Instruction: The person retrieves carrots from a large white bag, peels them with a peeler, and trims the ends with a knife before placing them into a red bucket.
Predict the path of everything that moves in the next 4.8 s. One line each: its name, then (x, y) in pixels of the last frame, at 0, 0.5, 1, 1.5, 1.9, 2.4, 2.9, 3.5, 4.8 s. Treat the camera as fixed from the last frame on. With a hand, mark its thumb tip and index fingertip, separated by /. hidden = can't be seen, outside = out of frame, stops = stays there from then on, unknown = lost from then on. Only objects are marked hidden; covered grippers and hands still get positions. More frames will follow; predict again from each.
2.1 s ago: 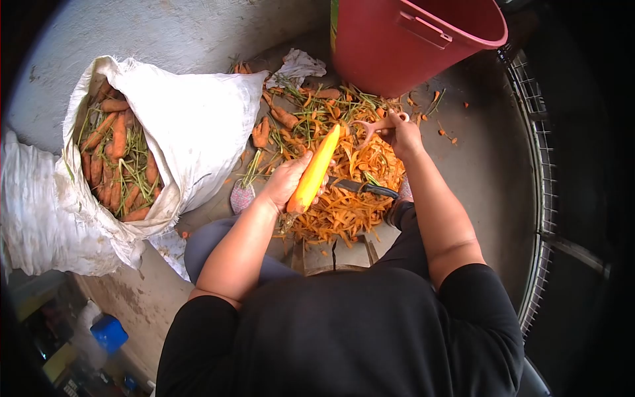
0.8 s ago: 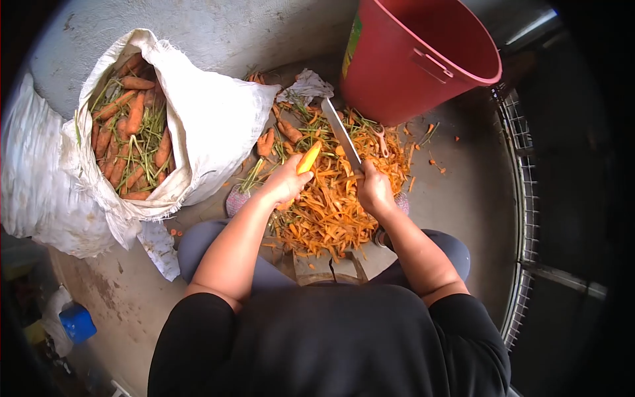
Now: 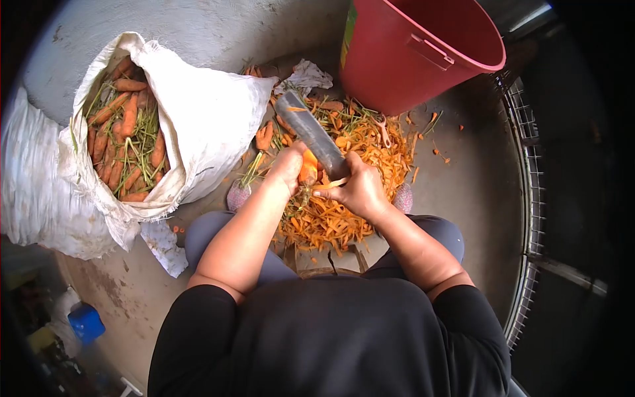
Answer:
slender peeled carrot: (309, 167) (316, 164) (320, 169) (330, 154) (330, 162) (323, 171) (323, 164) (323, 167) (328, 170)
broad knife with black handle: (325, 151) (335, 127) (337, 133) (366, 124) (358, 127) (347, 135) (370, 130) (374, 118) (372, 131)
left hand: (311, 141)/(322, 144) (318, 132)/(327, 137) (320, 131)/(332, 140) (333, 164)/(326, 149) (328, 176)/(326, 164) (326, 193)/(320, 189) (340, 168)/(334, 171) (325, 146)/(339, 142) (345, 175)/(337, 149)
right hand: (319, 194)/(346, 170) (329, 181)/(347, 163) (326, 180)/(346, 166) (342, 157)/(346, 163) (336, 162)/(354, 169) (336, 168)/(350, 175) (354, 135)/(350, 162) (339, 157)/(357, 139) (351, 137)/(350, 154)

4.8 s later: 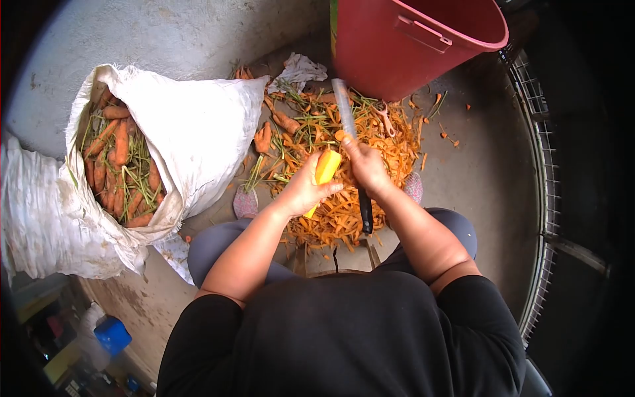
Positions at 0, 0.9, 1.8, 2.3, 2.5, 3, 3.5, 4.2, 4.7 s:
slender peeled carrot: (321, 180) (317, 178) (320, 170) (311, 178) (303, 174) (204, 151) (126, 170) hidden hidden
broad knife with black handle: (353, 149) (345, 145) (342, 155) (340, 155) (339, 155) (342, 157) (346, 156) (351, 153) (351, 172)
left hand: (339, 184)/(329, 155) (329, 170)/(332, 163) (332, 176)/(325, 154) (323, 166)/(321, 160) (314, 159)/(313, 155) (189, 137)/(197, 133) (111, 162)/(119, 155) outside (125, 161)/(115, 160)
right hand: (343, 141)/(345, 158) (331, 163)/(343, 151) (329, 157)/(341, 165) (341, 147)/(341, 164) (331, 163)/(341, 167) (332, 165)/(339, 166) (332, 160)/(335, 167) (345, 155)/(349, 160) (336, 182)/(352, 173)

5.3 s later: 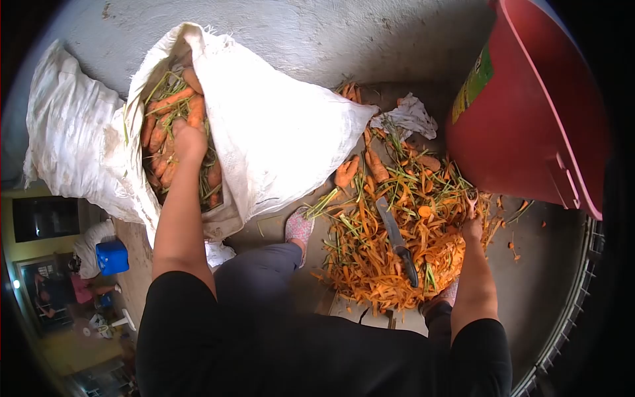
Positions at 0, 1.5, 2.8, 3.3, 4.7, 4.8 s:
thick carrot with green stalks: (195, 113) (391, 260) (391, 279) (390, 281) (386, 289) (391, 289)
pink Y-shaped peeler: (471, 207) (458, 279) (473, 261) (495, 247) (454, 266) (496, 247)
left hand: (200, 123)/(183, 123) (381, 251)/(397, 252) (390, 270)/(403, 276) (388, 267)/(396, 283) (391, 272)/(398, 284) (392, 275)/(398, 289)
right hand: (469, 216)/(477, 218) (490, 267)/(486, 260) (495, 251)/(490, 248) (508, 238)/(506, 235) (471, 250)/(470, 248) (506, 236)/(504, 236)

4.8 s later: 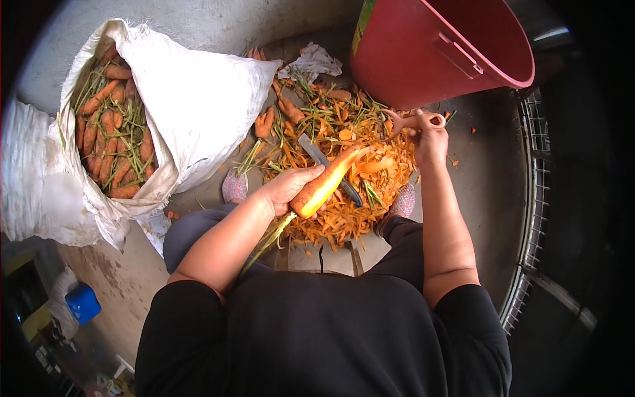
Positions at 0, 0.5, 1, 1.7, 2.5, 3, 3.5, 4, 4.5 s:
pink Y-shaped peeler: (412, 122) (405, 123) (390, 132) (398, 125) (341, 174) (341, 175) (332, 185) (334, 186) (358, 154)
left hand: (320, 166)/(333, 182) (321, 164)/(333, 178) (320, 164)/(335, 178) (313, 157)/(328, 172) (314, 159)/(331, 173) (316, 164)/(333, 176) (320, 162)/(336, 173) (322, 160)/(341, 169) (315, 161)/(332, 168)
right hand: (417, 110)/(416, 112) (412, 112)/(413, 114) (397, 118)/(396, 119) (409, 112)/(408, 115) (345, 156)/(345, 156) (344, 158)/(344, 158) (335, 172)/(336, 171) (338, 173)/(338, 173) (367, 136)/(366, 136)

